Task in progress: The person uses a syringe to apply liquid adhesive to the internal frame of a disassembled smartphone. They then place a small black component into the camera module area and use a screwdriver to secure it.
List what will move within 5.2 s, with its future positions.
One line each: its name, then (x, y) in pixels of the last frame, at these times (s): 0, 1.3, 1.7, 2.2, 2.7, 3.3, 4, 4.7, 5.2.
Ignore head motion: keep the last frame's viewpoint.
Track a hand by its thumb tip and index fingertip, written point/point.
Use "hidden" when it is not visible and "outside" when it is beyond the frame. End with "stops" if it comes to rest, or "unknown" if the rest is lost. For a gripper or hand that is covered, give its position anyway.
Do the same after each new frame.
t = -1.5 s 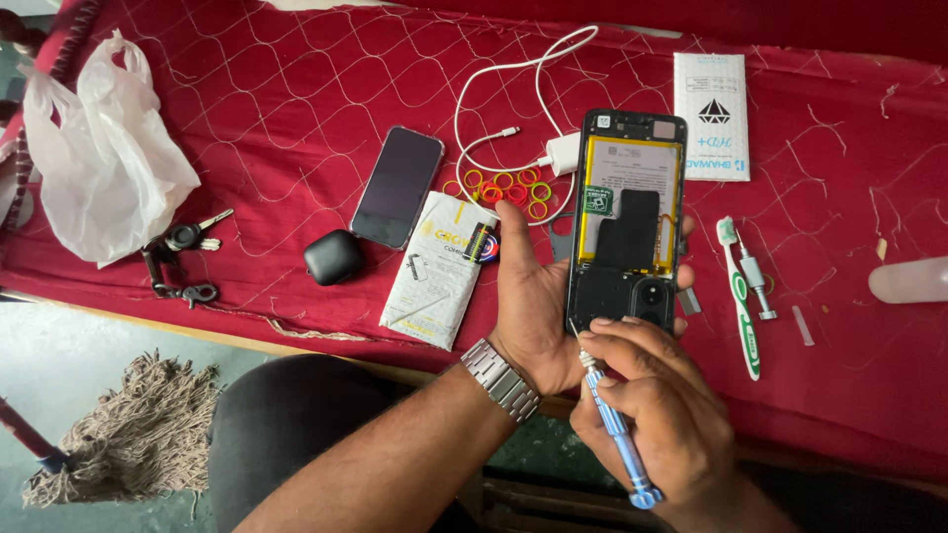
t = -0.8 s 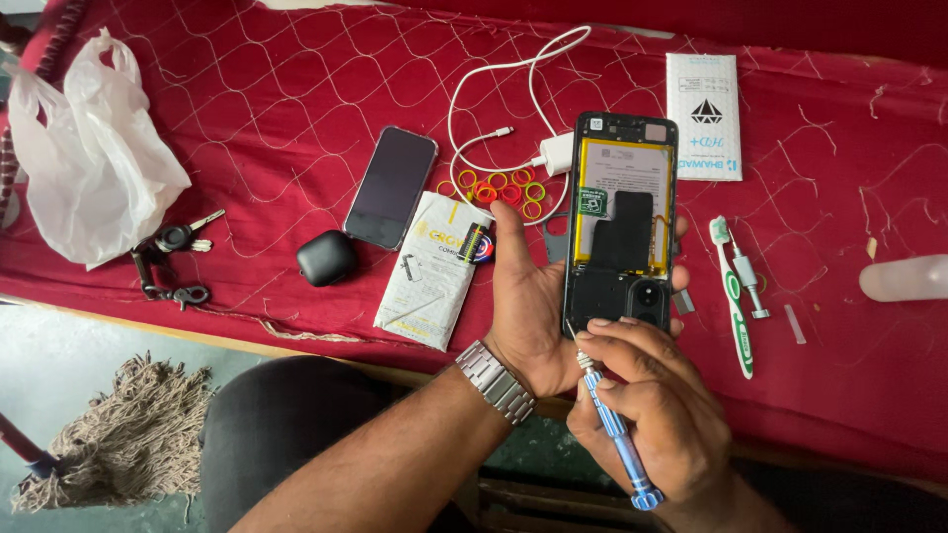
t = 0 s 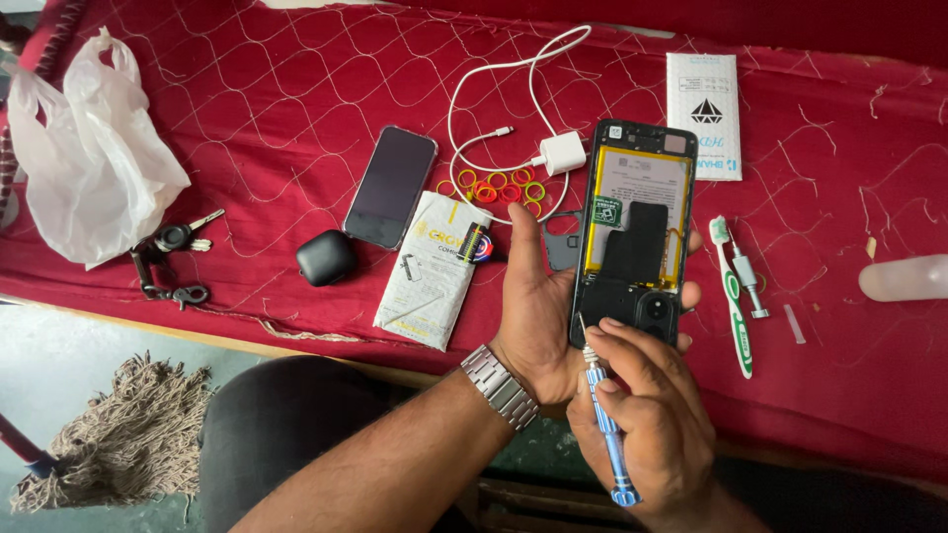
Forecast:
opened black smartphone with exposed battery: (634, 237) (624, 239) (624, 242) (627, 245) (623, 248) (624, 252) (618, 248) (628, 250) (629, 254)
blue precision screwdriver: (606, 419) (618, 418) (607, 419) (602, 412) (605, 410) (614, 406) (620, 416) (627, 423) (635, 423)
left hand: (499, 217)/(669, 229) (493, 218)/(660, 226) (492, 221)/(665, 231) (499, 221)/(666, 231) (533, 216)/(657, 232) (555, 221)/(663, 230) (553, 219)/(657, 225) (562, 221)/(665, 230) (563, 225)/(665, 236)
right hand: (582, 369)/(609, 389) (580, 364)/(620, 380) (577, 366)/(611, 386) (572, 368)/(604, 377) (570, 370)/(605, 380) (577, 369)/(615, 378) (581, 365)/(617, 375) (586, 366)/(627, 378) (589, 368)/(632, 377)

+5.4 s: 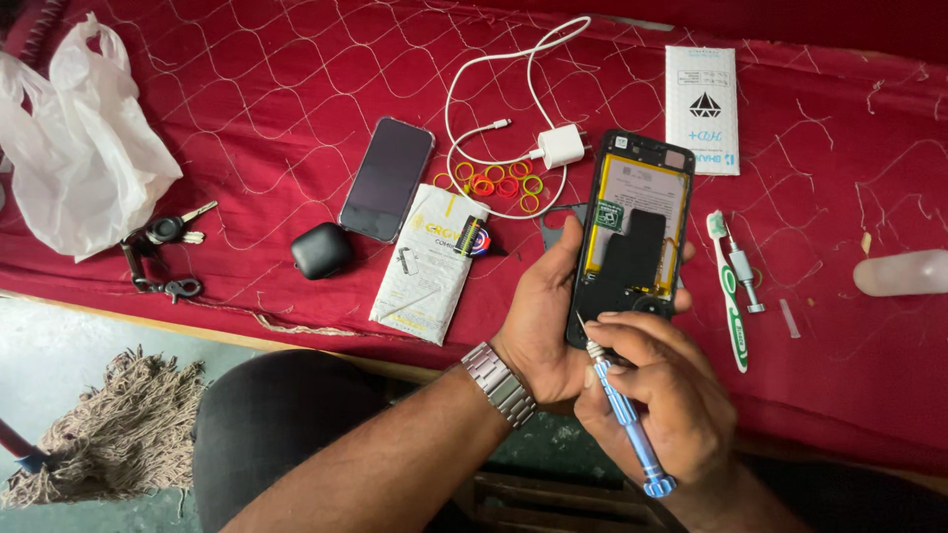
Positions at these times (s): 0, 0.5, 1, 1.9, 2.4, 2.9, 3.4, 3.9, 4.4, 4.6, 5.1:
opened black smartphone with exposed battery: (630, 244) (624, 247) (626, 247) (629, 257) (632, 259) (642, 270) (630, 263) (618, 251) (611, 246) (610, 244) (607, 238)
blue precision screwdriver: (624, 410) (630, 419) (623, 410) (654, 387) (647, 387) (638, 399) (830, 355) (630, 423) (611, 418) (608, 416) (601, 409)
left hand: (563, 212)/(667, 231) (558, 213)/(665, 226) (527, 203)/(679, 254) (514, 214)/(673, 258) (558, 222)/(654, 256) (565, 227)/(671, 277) (550, 209)/(667, 235) (559, 218)/(658, 225) (549, 213)/(655, 212) (533, 201)/(653, 209) (532, 210)/(652, 207)
right hand: (586, 359)/(625, 374) (584, 368)/(623, 373) (585, 365)/(618, 371) (611, 352)/(648, 342) (605, 342)/(613, 320) (611, 345)/(628, 334) (792, 276)/(776, 295) (589, 382)/(622, 371) (571, 387)/(595, 377) (573, 386)/(588, 372) (573, 365)/(591, 366)

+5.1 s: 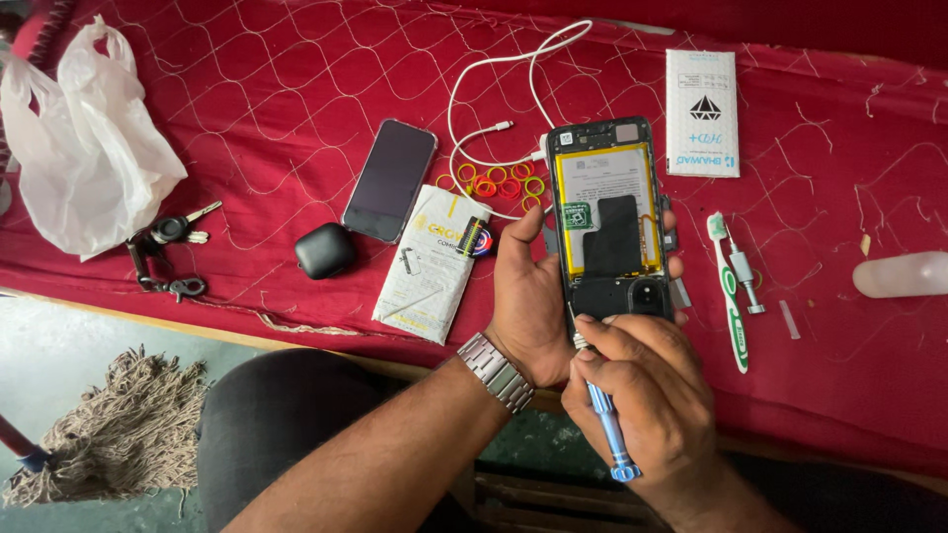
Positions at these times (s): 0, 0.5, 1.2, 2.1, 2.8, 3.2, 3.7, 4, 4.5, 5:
opened black smartphone with exposed battery: (609, 234) (616, 238) (615, 242) (613, 242) (621, 243) (616, 244) (618, 242) (618, 243) (616, 247) (623, 249)
blue precision screwdriver: (601, 401) (619, 410) (625, 410) (619, 404) (633, 411) (624, 403) (624, 400) (628, 404) (622, 395) (616, 390)
right hand: (574, 358)/(593, 358) (584, 365)/(612, 371) (586, 361)/(617, 365) (582, 362)/(614, 367) (591, 371)/(628, 372) (588, 363)/(623, 369) (590, 355)/(622, 362) (592, 362)/(622, 365) (581, 359)/(617, 359) (579, 353)/(615, 356)

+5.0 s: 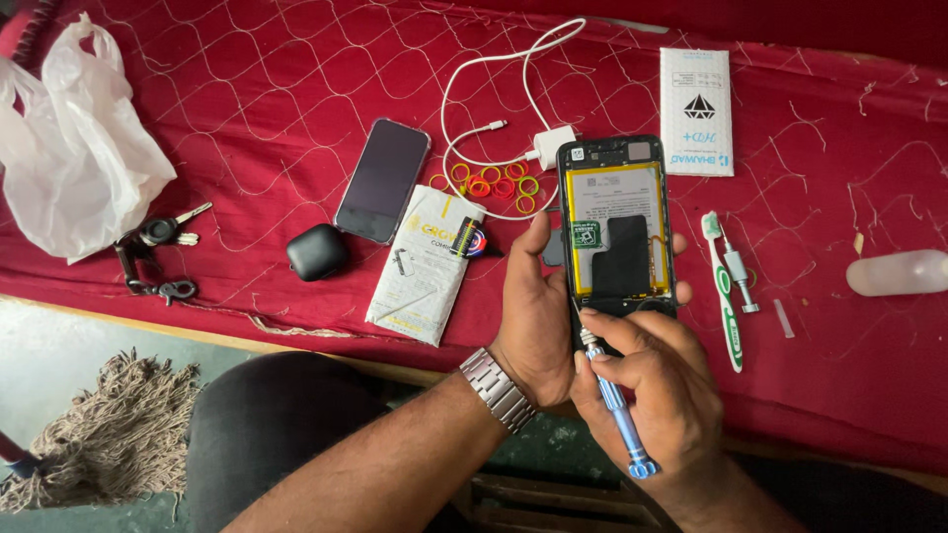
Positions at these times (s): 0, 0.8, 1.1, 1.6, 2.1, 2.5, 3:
opened black smartphone with exposed battery: (618, 252) (620, 255) (625, 258) (638, 259) (630, 284) (644, 312) (640, 314)
blue precision screwdriver: (612, 395) (645, 397) (644, 382) (629, 387) (658, 396) (712, 371) (848, 370)
left hand: (535, 213)/(654, 220) (524, 205)/(663, 230) (565, 221)/(649, 228) (595, 251)/(646, 237) (568, 232)/(659, 271) (572, 229)/(684, 299) (554, 204)/(705, 275)
right hand: (574, 357)/(611, 361) (596, 355)/(619, 339) (595, 335)/(610, 305) (602, 333)/(613, 324) (625, 329)/(638, 326) (681, 306)/(696, 306) (831, 276)/(806, 300)

